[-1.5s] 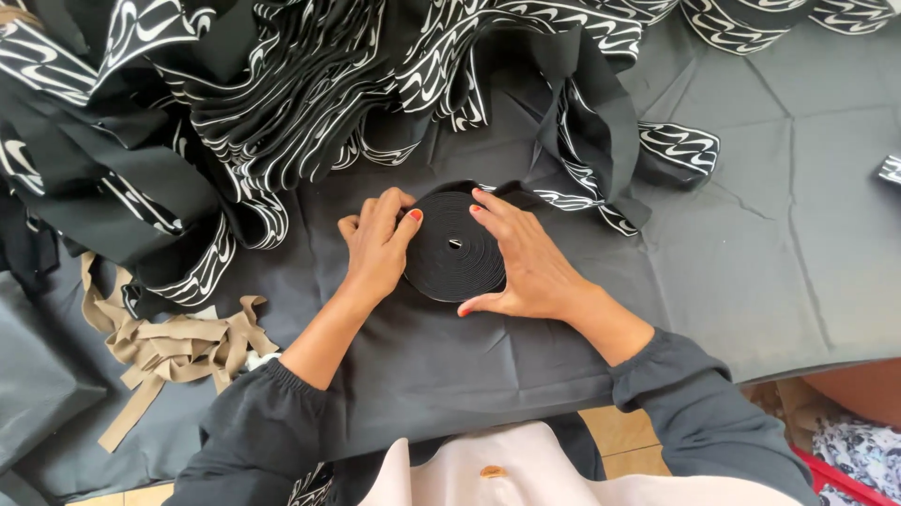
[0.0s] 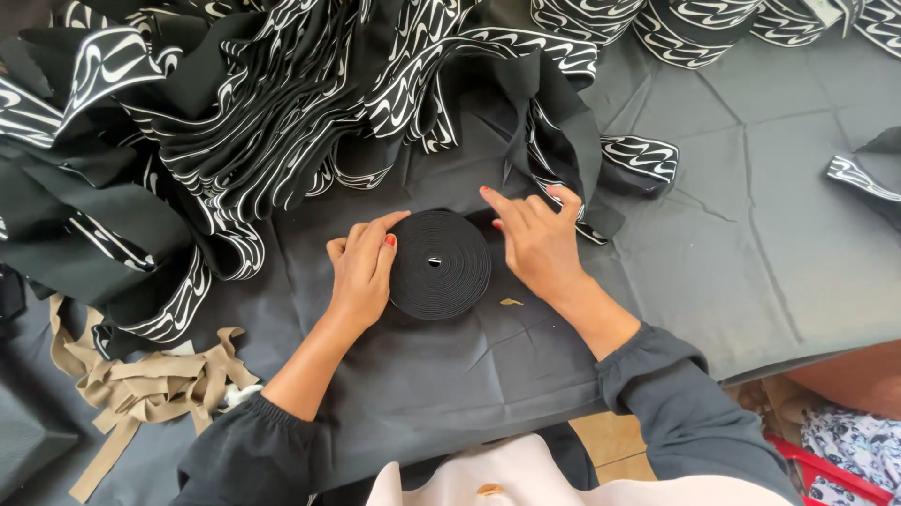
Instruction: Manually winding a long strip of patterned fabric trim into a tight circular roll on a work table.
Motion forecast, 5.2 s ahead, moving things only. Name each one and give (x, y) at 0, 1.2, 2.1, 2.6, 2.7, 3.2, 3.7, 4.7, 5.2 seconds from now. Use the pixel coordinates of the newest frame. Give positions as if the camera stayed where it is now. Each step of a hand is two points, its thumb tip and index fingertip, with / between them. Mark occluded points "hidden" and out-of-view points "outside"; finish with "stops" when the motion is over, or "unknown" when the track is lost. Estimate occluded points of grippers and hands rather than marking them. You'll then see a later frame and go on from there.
right hand: (497, 216)/(485, 190) (452, 324)/(452, 219) (438, 371)/(421, 271) (434, 333)/(439, 234) (437, 329)/(464, 213) (471, 319)/(466, 198) (467, 344)/(463, 205) (447, 339)/(439, 230) (448, 335)/(467, 213)

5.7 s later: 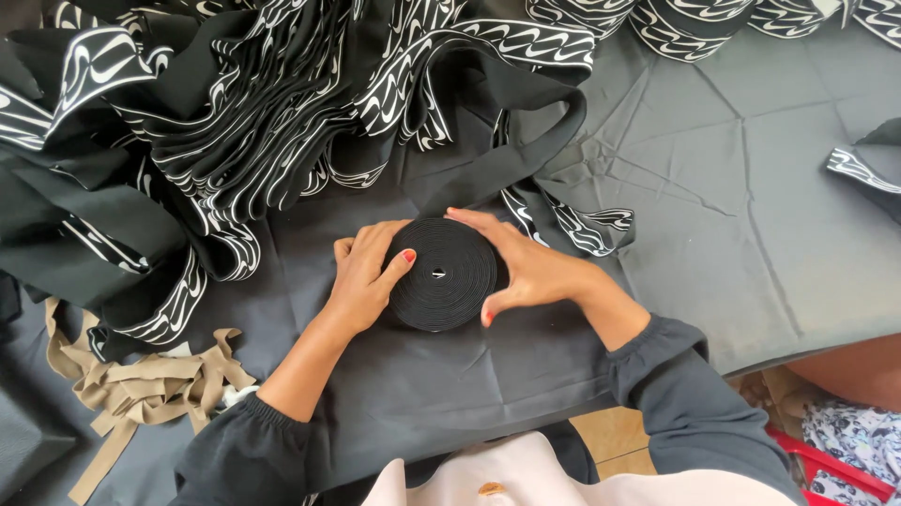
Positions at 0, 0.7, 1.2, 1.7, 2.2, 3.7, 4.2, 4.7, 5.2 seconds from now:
left hand: (412, 251)/(417, 230) (409, 250)/(415, 231) (405, 250)/(414, 226) (407, 254)/(416, 222) (413, 253)/(419, 226) (422, 262)/(405, 229) (408, 245)/(416, 225) (409, 252)/(417, 220) (425, 264)/(420, 236)
right hand: (484, 332)/(453, 215) (510, 191)/(517, 184) (421, 366)/(408, 262) (433, 331)/(426, 243) (433, 360)/(411, 259) (476, 321)/(464, 196) (474, 346)/(452, 209) (427, 340)/(429, 250) (466, 342)/(442, 239)

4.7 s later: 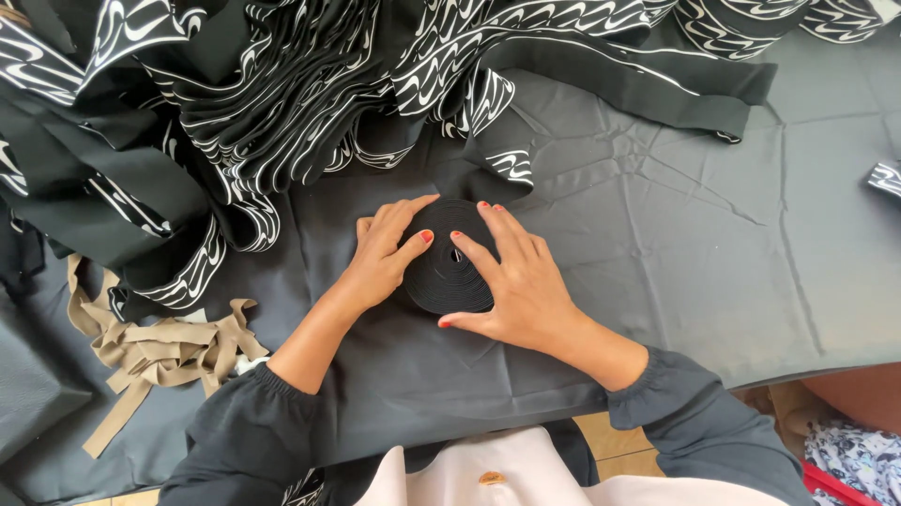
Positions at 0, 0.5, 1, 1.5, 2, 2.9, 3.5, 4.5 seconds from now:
left hand: (432, 234)/(441, 202) (446, 248)/(443, 218) (443, 245)/(440, 218) (443, 244)/(440, 214) (436, 239)/(445, 213) (431, 244)/(423, 215) (428, 242)/(428, 204) (416, 231)/(430, 205)
right hand: (442, 324)/(452, 234) (482, 329)/(467, 223) (498, 255)/(473, 208) (587, 169)/(584, 135) (709, 121)/(752, 103) (506, 273)/(477, 233) (438, 315)/(477, 208) (459, 311)/(470, 213)

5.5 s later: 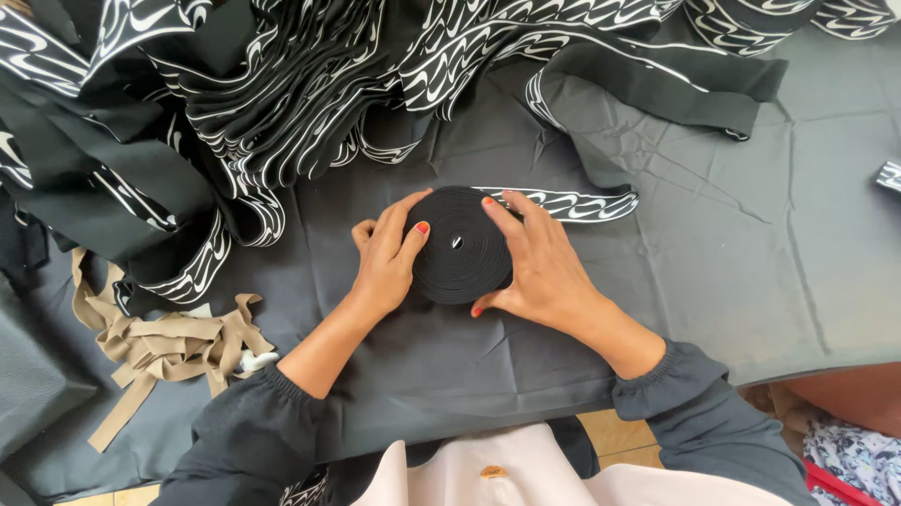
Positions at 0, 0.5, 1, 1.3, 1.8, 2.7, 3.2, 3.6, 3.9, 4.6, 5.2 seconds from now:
roll of black patterned fabric trim: (456, 245) (457, 235) (451, 238) (453, 240) (457, 254) (460, 264) (460, 249) (457, 246) (456, 249) (443, 249) (455, 256)
left hand: (426, 226)/(432, 197) (424, 223)/(422, 188) (423, 210)/(428, 184) (421, 216)/(433, 183) (430, 220)/(438, 202) (433, 227)/(453, 208) (419, 230)/(438, 195) (417, 228)/(434, 191) (419, 225)/(434, 192) (416, 229)/(400, 166) (419, 227)/(436, 199)
right hand: (474, 316)/(484, 199) (467, 299)/(499, 177) (469, 326)/(474, 209) (451, 310)/(442, 234) (465, 345)/(439, 245) (456, 355)/(427, 292) (473, 309)/(442, 283) (458, 344)/(444, 239) (473, 297)/(468, 203) (405, 312)/(420, 198) (461, 321)/(430, 272)

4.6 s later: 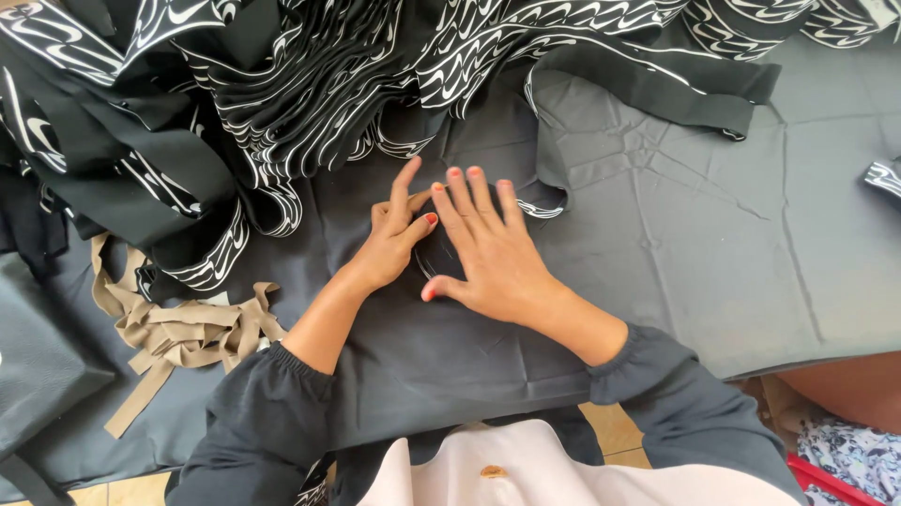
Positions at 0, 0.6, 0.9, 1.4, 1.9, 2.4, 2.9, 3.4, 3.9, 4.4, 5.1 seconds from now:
roll of black patterned fabric trim: (458, 239) (469, 246) (471, 243) (469, 242) (473, 241) (468, 241) (467, 246) (468, 244) (470, 244) (473, 235) (475, 235)
left hand: (431, 220)/(415, 160) (434, 218)/(450, 192) (433, 216)/(452, 196) (433, 217)/(449, 191) (437, 216)/(451, 196) (434, 218)/(447, 187) (434, 217)/(446, 196) (431, 213)/(451, 183) stops
right hand: (422, 300)/(437, 189) (476, 307)/(446, 261) (474, 305)/(511, 227) (432, 298)/(484, 210) (470, 310)/(477, 204) (449, 304)/(460, 208) (442, 319)/(440, 215) (445, 290)/(456, 192) (461, 319)/(446, 204) (466, 299)/(448, 220) (503, 295)/(482, 187)

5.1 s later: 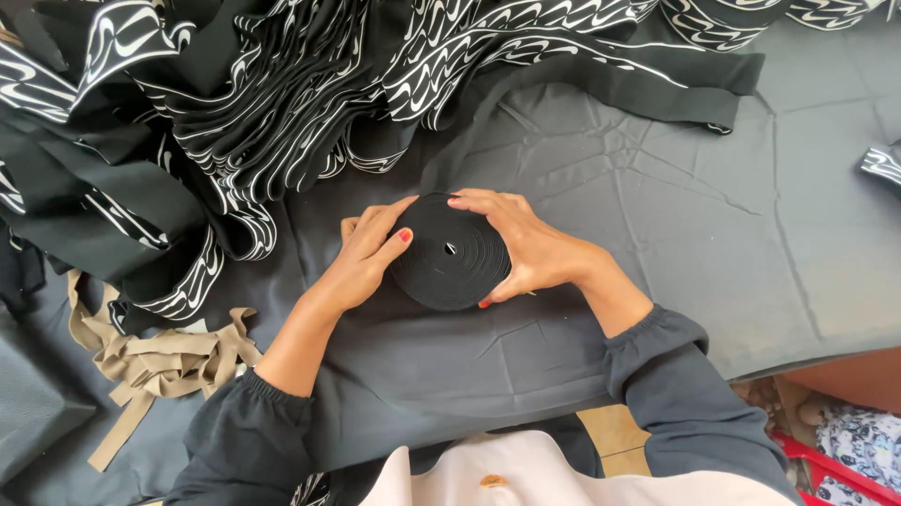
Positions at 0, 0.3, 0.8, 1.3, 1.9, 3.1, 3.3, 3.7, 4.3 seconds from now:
left hand: (413, 231)/(422, 198) (407, 225)/(426, 208) (407, 229)/(424, 197) (402, 231)/(419, 198) (400, 224)/(422, 208) stops
right hand: (481, 311)/(451, 202) (471, 313)/(481, 157) (437, 317)/(470, 216) (452, 326)/(444, 228) (444, 302)/(445, 207) (394, 311)/(417, 234) (419, 322)/(409, 249) (449, 336)/(415, 243) (431, 300)/(427, 217)

